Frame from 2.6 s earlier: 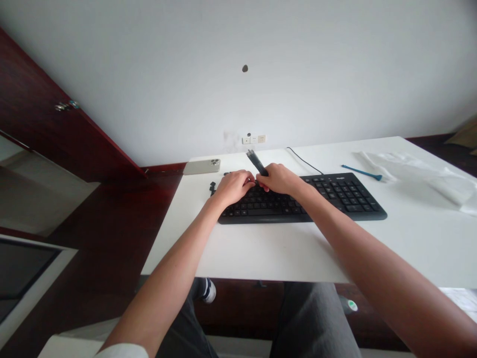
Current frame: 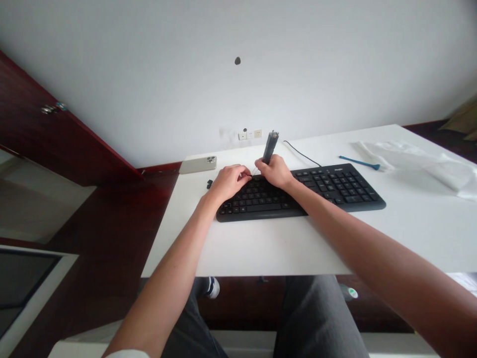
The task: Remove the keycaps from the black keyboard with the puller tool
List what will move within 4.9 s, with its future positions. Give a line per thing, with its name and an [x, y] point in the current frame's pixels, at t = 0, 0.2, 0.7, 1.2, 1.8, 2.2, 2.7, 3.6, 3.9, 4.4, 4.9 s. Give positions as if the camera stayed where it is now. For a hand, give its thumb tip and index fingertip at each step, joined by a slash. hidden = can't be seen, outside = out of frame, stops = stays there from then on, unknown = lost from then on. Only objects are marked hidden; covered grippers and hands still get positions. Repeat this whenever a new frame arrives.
black keycap puller: [269, 150] [275, 147] [284, 143] [278, 143] [269, 152] [263, 157] [261, 158] [265, 167] [263, 166] [261, 159] [262, 152]
left hand: [250, 177]/[250, 177] [251, 178]/[251, 177] [251, 166]/[251, 166] [249, 168]/[247, 165] [258, 179]/[256, 180] stops
right hand: [258, 163]/[266, 170] [261, 157]/[267, 167] [266, 150]/[268, 163] [263, 152]/[268, 164] [261, 163]/[272, 169] [260, 170]/[269, 175] [260, 169]/[268, 175] [262, 174]/[266, 179] [258, 174]/[269, 179] [261, 172]/[269, 181] [259, 171]/[263, 179]

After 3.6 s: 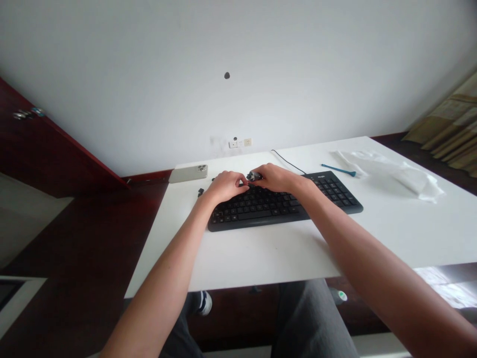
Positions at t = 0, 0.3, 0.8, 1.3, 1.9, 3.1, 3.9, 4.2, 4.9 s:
black keycap puller: [255, 176] [253, 175] [252, 168] [252, 161] [251, 163] [281, 146] [275, 149] [271, 154] [259, 172]
left hand: [247, 188]/[245, 188] [247, 188]/[246, 187] [247, 188]/[245, 188] [247, 188]/[246, 188] [245, 189]/[246, 188] [246, 178]/[246, 177] [254, 183]/[252, 181] [254, 187]/[252, 187] [252, 187]/[251, 187]
right hand: [252, 183]/[256, 187] [248, 183]/[259, 187] [251, 181]/[260, 190] [249, 179]/[254, 187] [248, 175]/[255, 181] [265, 154]/[266, 164] [260, 153]/[261, 166] [260, 159]/[268, 170] [255, 178]/[264, 184]

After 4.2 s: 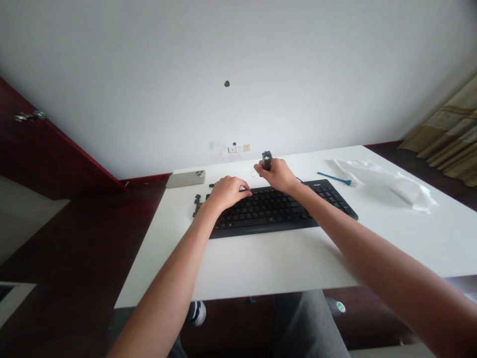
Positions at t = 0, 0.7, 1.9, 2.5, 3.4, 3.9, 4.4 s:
black keycap puller: [267, 162] [255, 180] [255, 173] [257, 171] [252, 182] [258, 180] [255, 174]
right hand: [256, 167]/[265, 178] [251, 186]/[261, 192] [251, 187]/[260, 193] [255, 186]/[260, 194] [250, 189]/[262, 195] [251, 188]/[264, 194] [257, 186]/[258, 195]

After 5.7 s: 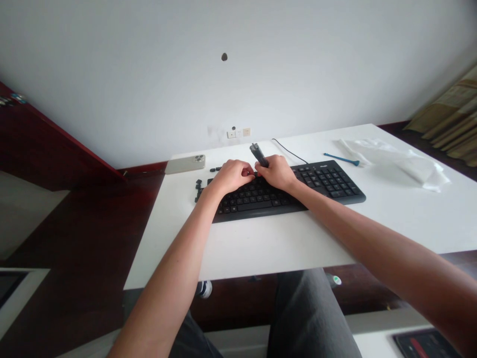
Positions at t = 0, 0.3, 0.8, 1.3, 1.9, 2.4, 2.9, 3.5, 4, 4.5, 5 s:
black keycap puller: [260, 157] [260, 158] [262, 156] [277, 141] [260, 156] [252, 162] [258, 157] [258, 156] [270, 146] [285, 140] [299, 132]
left hand: [252, 178]/[252, 178] [254, 178]/[254, 178] [253, 179]/[254, 179] [251, 180]/[253, 179] [252, 176]/[253, 176] [250, 177]/[247, 180] [251, 178]/[251, 179] [254, 178]/[255, 177] [252, 179]/[252, 179] [246, 171]/[247, 169] [250, 166]/[252, 165]
right hand: [258, 168]/[262, 176] [258, 167]/[262, 176] [262, 162]/[262, 171] [267, 156]/[265, 165] [260, 165]/[263, 173] [251, 170]/[259, 175] [257, 168]/[263, 177] [257, 169]/[261, 177] [260, 159]/[262, 171] [268, 149]/[268, 161] [280, 137]/[276, 151]

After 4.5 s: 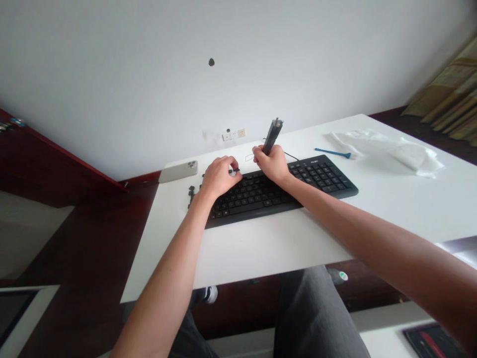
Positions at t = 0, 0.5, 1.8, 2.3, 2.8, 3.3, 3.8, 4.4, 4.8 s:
black keycap puller: [271, 138] [284, 129] [251, 153] [248, 162] [254, 155] [254, 152] [252, 152] [250, 151] [266, 136]
left hand: [236, 173]/[238, 170] [241, 167]/[243, 165] [250, 177]/[249, 177] [248, 177]/[245, 181] [249, 177]/[246, 179] stops
right hand: [255, 149]/[257, 161] [266, 136]/[264, 150] [253, 161]/[259, 168] [246, 169]/[256, 173] [249, 171]/[261, 178] [249, 167]/[257, 175] [249, 167]/[257, 174] [250, 166]/[259, 172] [255, 155]/[264, 162]

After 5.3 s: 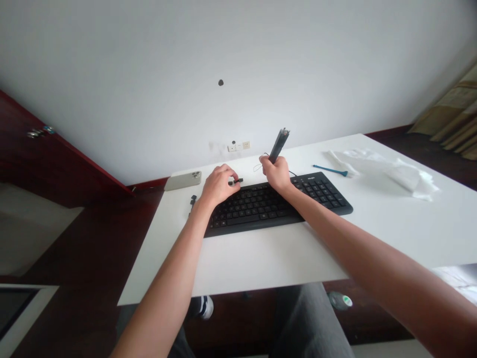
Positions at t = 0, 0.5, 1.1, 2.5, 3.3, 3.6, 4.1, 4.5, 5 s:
black keycap puller: [278, 147] [281, 144] [265, 154] [256, 169] [254, 170] [256, 175] [255, 177] [250, 177] [257, 176]
left hand: [238, 184]/[238, 182] [246, 181]/[246, 181] [251, 184]/[251, 184] [252, 190]/[252, 192] stops
right hand: [261, 159]/[267, 170] [266, 154]/[270, 166] [257, 162]/[265, 173] [257, 182]/[264, 188] [258, 177]/[264, 183] [259, 182]/[264, 187] [262, 183]/[266, 187] [256, 184]/[263, 185] [257, 186]/[264, 192]

